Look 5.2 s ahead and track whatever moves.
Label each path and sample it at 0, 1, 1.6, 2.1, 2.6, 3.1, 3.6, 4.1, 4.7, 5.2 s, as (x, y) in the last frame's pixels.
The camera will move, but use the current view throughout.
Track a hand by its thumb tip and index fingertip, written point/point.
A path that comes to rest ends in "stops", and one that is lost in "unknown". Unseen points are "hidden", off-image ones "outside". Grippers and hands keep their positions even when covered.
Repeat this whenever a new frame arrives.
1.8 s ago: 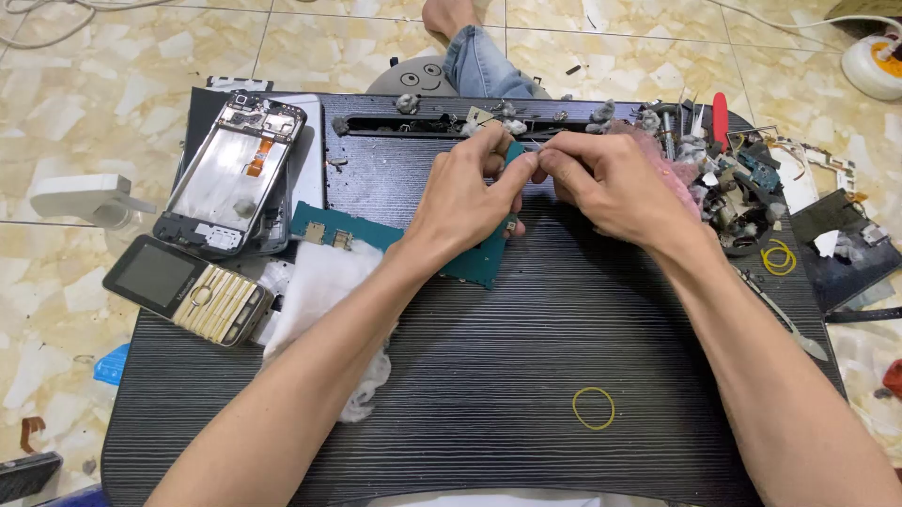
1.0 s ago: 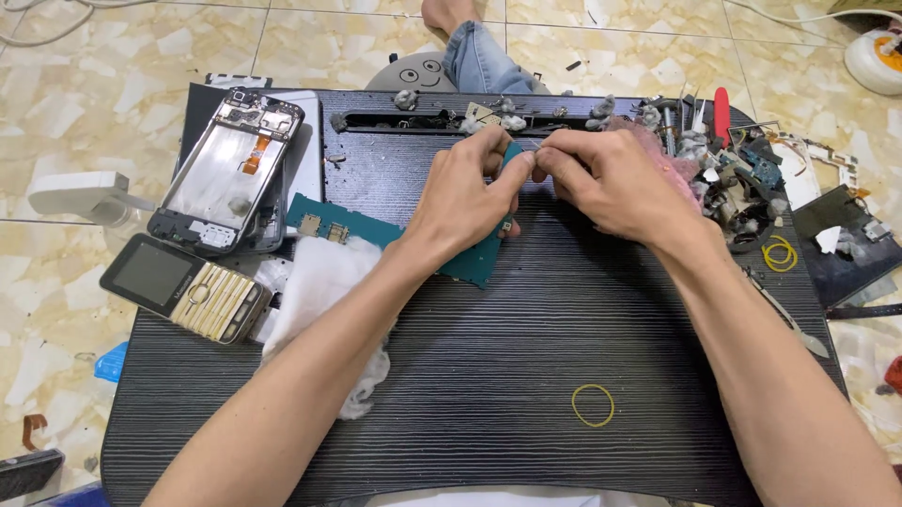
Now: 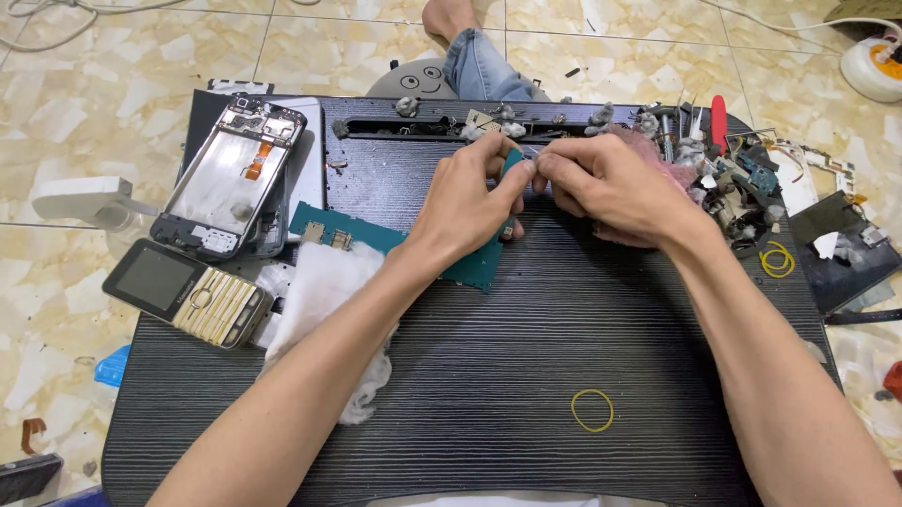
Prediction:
right hand: (535, 162)/(550, 204) (540, 157)/(541, 193) (536, 159)/(545, 203) (542, 156)/(544, 197) (541, 156)/(539, 190) (547, 147)/(541, 182) (537, 158)/(542, 198) (535, 159)/(546, 203) (534, 158)/(537, 195) (551, 147)/(542, 176)

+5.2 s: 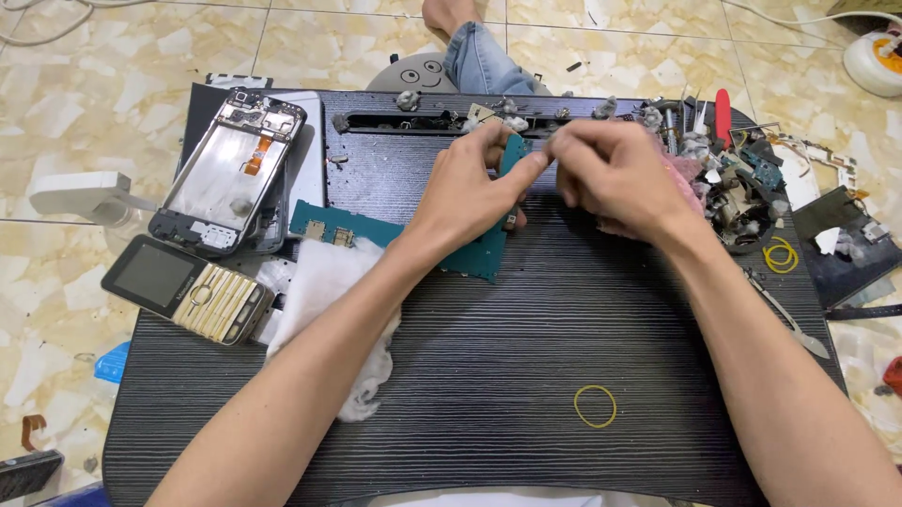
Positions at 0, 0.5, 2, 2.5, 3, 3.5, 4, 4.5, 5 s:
teal L-shaped circuit board: (476, 253) (470, 254) (492, 256) (470, 246) (439, 253) (429, 253) (465, 260) stops
metal tweezers: (552, 137) (581, 153) hidden (559, 228) (633, 140) (516, 191) (621, 180) (571, 205) (541, 150)
pink cloth: (675, 169) (675, 169) (625, 179) (551, 208) (598, 193) (508, 203) (609, 180) (652, 169) (652, 169)
left hand: (536, 156)/(528, 153) (533, 146)/(521, 153) (542, 141)/(520, 129) (497, 119)/(471, 115) (464, 144)/(438, 137) (449, 142)/(426, 138) (501, 160)/(480, 144) (496, 161)/(498, 145) (502, 170)/(506, 148)
right hand: (553, 141)/(544, 171) (594, 90)/(573, 103) (615, 175)/(663, 157) (538, 192)/(537, 177) (603, 169)/(599, 158) (510, 188)/(493, 163) (617, 166)/(613, 148) (531, 159)/(528, 167) (530, 153)/(517, 148)

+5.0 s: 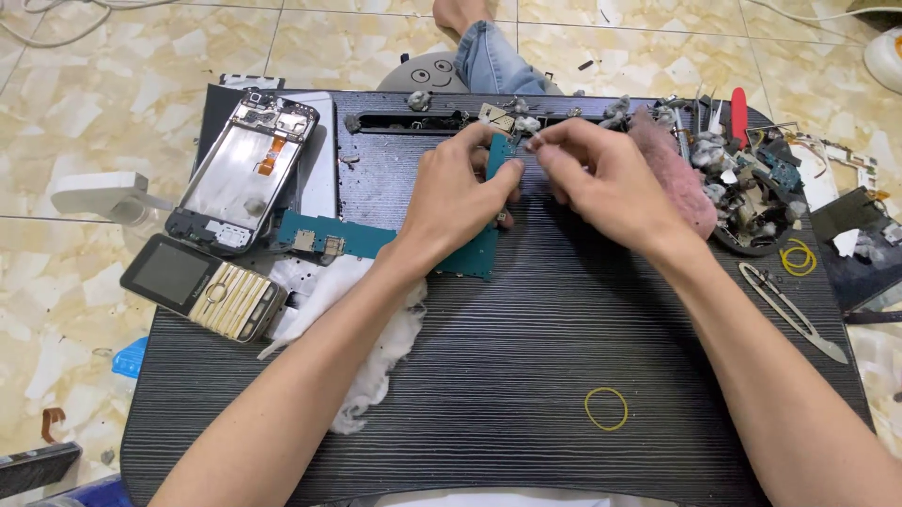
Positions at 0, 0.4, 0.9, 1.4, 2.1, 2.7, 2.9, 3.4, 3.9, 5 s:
left hand: (513, 170)/(517, 147) (488, 144)/(515, 137) (510, 137)/(532, 137) (502, 134)/(521, 143) (509, 137)/(533, 140) (505, 137)/(528, 137) (502, 137)/(524, 137) (510, 137)/(527, 137) stops

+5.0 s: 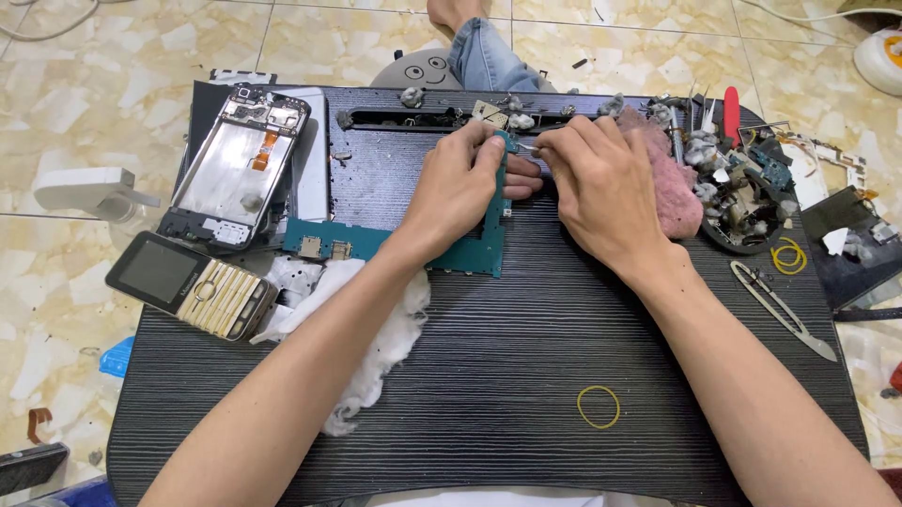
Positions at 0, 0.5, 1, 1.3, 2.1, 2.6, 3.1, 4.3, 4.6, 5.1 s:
metal tweezers: (538, 152) (566, 141) (532, 182) (560, 162) (558, 151) (557, 159) (554, 155) (535, 146) (549, 134) (547, 142)
left hand: (504, 143)/(519, 142) (498, 141)/(515, 144) (476, 129)/(489, 125) (490, 133)/(501, 143) (500, 143)/(517, 148) (497, 140)/(515, 143) (496, 139)/(516, 144) (491, 136)/(512, 141) (492, 136)/(511, 139) (511, 147)/(513, 138)
right hand: (541, 148)/(538, 150) (557, 144)/(561, 139) (544, 178)/(517, 166) (563, 163)/(557, 143) (542, 148)/(537, 132) (540, 154)/(529, 133) (541, 151)/(528, 140) (536, 144)/(534, 147) (550, 135)/(548, 126) (545, 148)/(540, 138)

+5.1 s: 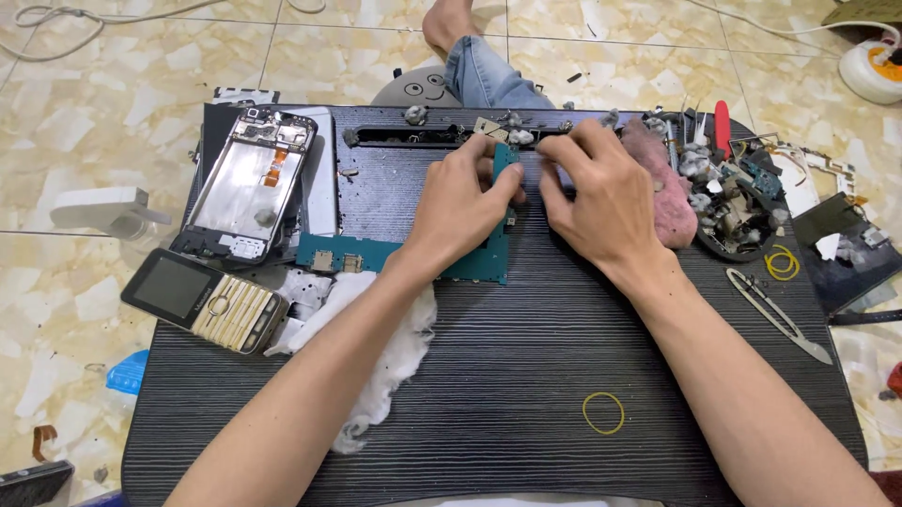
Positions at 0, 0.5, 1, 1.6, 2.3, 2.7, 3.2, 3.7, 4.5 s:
right hand: (545, 163)/(540, 154) (540, 153)/(539, 155) (537, 159)/(537, 160) (537, 163)/(538, 160) (540, 160)/(544, 159) (540, 159)/(543, 157) (547, 157)/(554, 138) (551, 158)/(554, 136) (553, 153)/(565, 133)

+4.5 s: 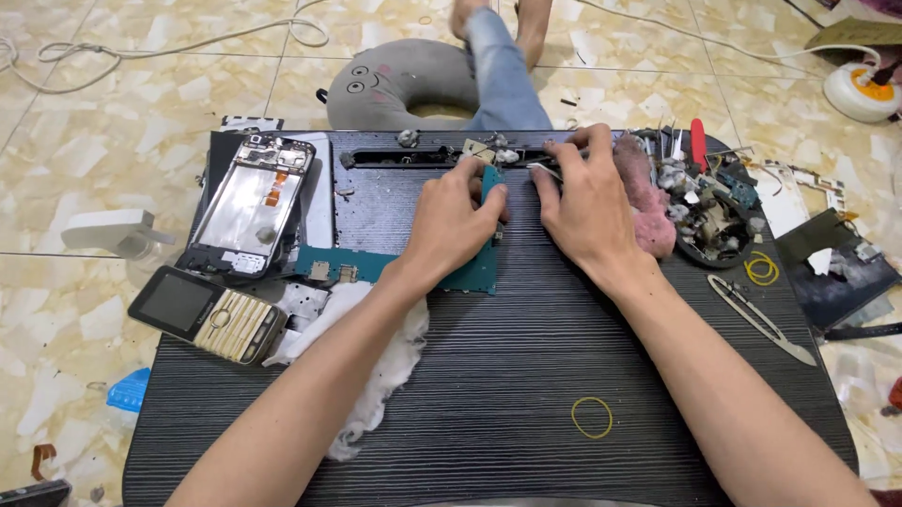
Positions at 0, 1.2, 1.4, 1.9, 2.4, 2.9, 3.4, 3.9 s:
metal tweezers: (547, 170) (521, 120) (509, 140) (531, 188) (528, 186) (541, 188) (548, 192) (552, 191)
left hand: (500, 189)/(498, 176) (498, 186)/(495, 170) (499, 190)/(494, 174) (505, 193)/(509, 175) (505, 187)/(511, 172) (509, 197)/(514, 181) (517, 193)/(511, 184) (513, 187)/(515, 193)
right hand: (538, 170)/(548, 151) (520, 120)/(527, 121) (507, 139)/(510, 129) (518, 188)/(513, 168) (516, 191)/(512, 176) (533, 192)/(523, 177) (528, 187)/(525, 184) (527, 183)/(523, 183)

